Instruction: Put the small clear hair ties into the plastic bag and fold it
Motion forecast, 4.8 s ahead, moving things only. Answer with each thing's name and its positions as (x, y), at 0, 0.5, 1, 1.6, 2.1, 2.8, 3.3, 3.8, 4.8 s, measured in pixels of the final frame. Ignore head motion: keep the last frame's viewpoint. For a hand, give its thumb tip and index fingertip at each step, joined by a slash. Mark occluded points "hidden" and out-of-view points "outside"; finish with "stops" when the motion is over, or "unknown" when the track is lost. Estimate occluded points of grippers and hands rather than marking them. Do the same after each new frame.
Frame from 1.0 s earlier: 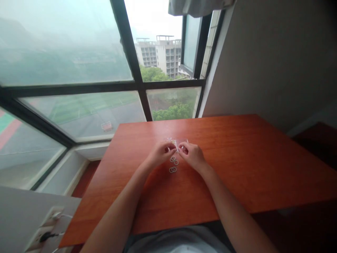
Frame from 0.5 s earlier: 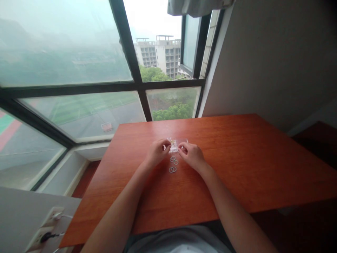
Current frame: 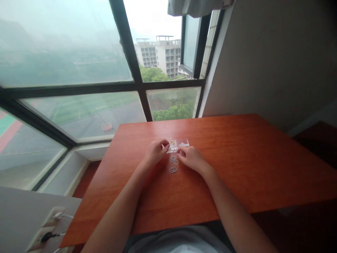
small pale hair tie: (174, 159) (175, 160) (177, 150) hidden hidden hidden hidden hidden hidden
small pale hair tie: (172, 160) (172, 160) (172, 160) (172, 160) (172, 160) (173, 162) (173, 157) (176, 149) hidden
left hand: (168, 146)/(169, 147) (168, 146)/(169, 147) (171, 146)/(172, 147) (170, 147)/(171, 147) (169, 146)/(170, 146) (169, 145)/(170, 146) (170, 146)/(170, 146) (177, 149)/(177, 150) (169, 145)/(171, 146)
right hand: (179, 155)/(178, 154) (178, 161)/(176, 160) (180, 152)/(178, 151) (180, 149)/(178, 147) (180, 150)/(178, 147) (175, 164)/(173, 164) (176, 160)/(174, 159) (179, 151)/(178, 151) (179, 160)/(178, 160)

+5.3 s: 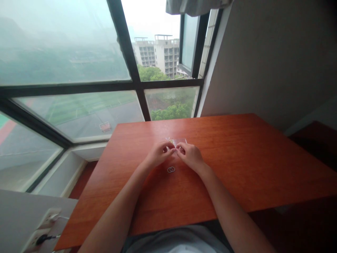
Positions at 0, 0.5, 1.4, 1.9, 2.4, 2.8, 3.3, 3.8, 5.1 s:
small pale hair tie: (173, 169) (173, 169) (172, 165) (172, 156) (176, 149) hidden hidden hidden hidden
small pale hair tie: (170, 170) (170, 170) (170, 166) (170, 162) (170, 162) (170, 162) (170, 162) (173, 162) (177, 149)
left hand: (175, 150)/(176, 151) (171, 149)/(172, 149) (169, 146)/(170, 147) (169, 145)/(170, 146) (176, 149)/(175, 151) (171, 146)/(171, 148) (167, 146)/(168, 146) (165, 146)/(166, 145) (173, 149)/(174, 150)
right hand: (177, 150)/(177, 149) (178, 152)/(176, 151) (172, 166)/(173, 165) (174, 158)/(175, 158) (177, 149)/(177, 149) (179, 148)/(179, 148) (174, 159)/(173, 158) (174, 161)/(174, 160) (179, 148)/(179, 148)

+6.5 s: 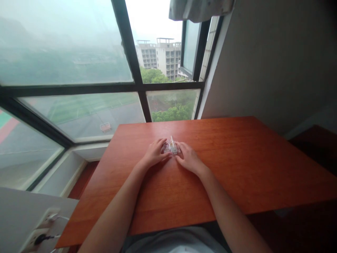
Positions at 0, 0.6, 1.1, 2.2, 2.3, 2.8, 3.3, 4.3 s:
clear plastic box base: (170, 149) (171, 149) (172, 148) (173, 153) stops
clear plastic box lid with label: (173, 143) (172, 146) (172, 146) (173, 152) stops
left hand: (170, 154)/(168, 140) (173, 155)/(168, 138) (173, 156)/(169, 139) (172, 160)/(173, 143) (171, 160)/(173, 144) (172, 161)/(174, 145) stops

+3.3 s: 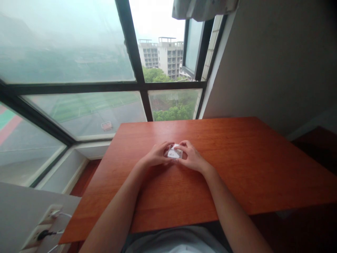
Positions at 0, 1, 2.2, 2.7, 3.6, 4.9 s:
clear plastic box base: (175, 154) (175, 154) (175, 153) (175, 153) (178, 149) (205, 140)
clear plastic box lid with label: (175, 152) (175, 153) (175, 151) (175, 151) (178, 147) (205, 138)
left hand: (175, 161)/(176, 145) (173, 161)/(176, 147) (174, 160)/(176, 146) (175, 160)/(176, 146) (172, 151)/(173, 142) (174, 151)/(175, 148)

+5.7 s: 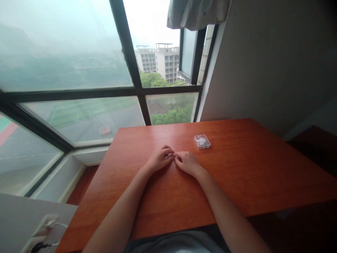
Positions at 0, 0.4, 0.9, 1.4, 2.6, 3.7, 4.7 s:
clear plastic box base: (202, 143) (202, 143) (202, 143) (202, 143) (202, 143) (200, 142) (175, 151)
clear plastic box lid with label: (202, 141) (202, 141) (202, 141) (202, 141) (202, 141) (200, 140) (177, 149)
left hand: (174, 157)/(176, 156) (173, 157)/(176, 156) (174, 157)/(175, 156) (173, 156)/(175, 156) (173, 156)/(175, 156) (172, 157)/(175, 156) (177, 158)/(173, 140)
right hand: (176, 159)/(173, 158) (176, 158)/(173, 158) (176, 159)/(173, 158) (176, 159)/(173, 158) (176, 159)/(173, 158) (198, 145)/(202, 136) (175, 154)/(177, 140)

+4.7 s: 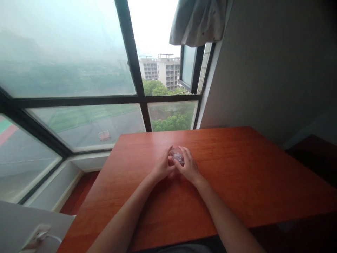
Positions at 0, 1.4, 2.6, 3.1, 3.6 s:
clear plastic box base: (176, 158) (149, 152) (139, 148) (146, 148) (151, 151)
clear plastic box lid with label: (177, 156) (182, 153) (181, 157) (187, 152) (168, 151)
left hand: (177, 166)/(174, 147) (149, 161)/(153, 143) (145, 151)/(137, 139) (148, 153)/(142, 142) (155, 151)/(156, 148)
right hand: (176, 161)/(178, 147) (179, 156)/(181, 148) (179, 156)/(178, 149) (188, 152)/(186, 155) (182, 159)/(178, 153)

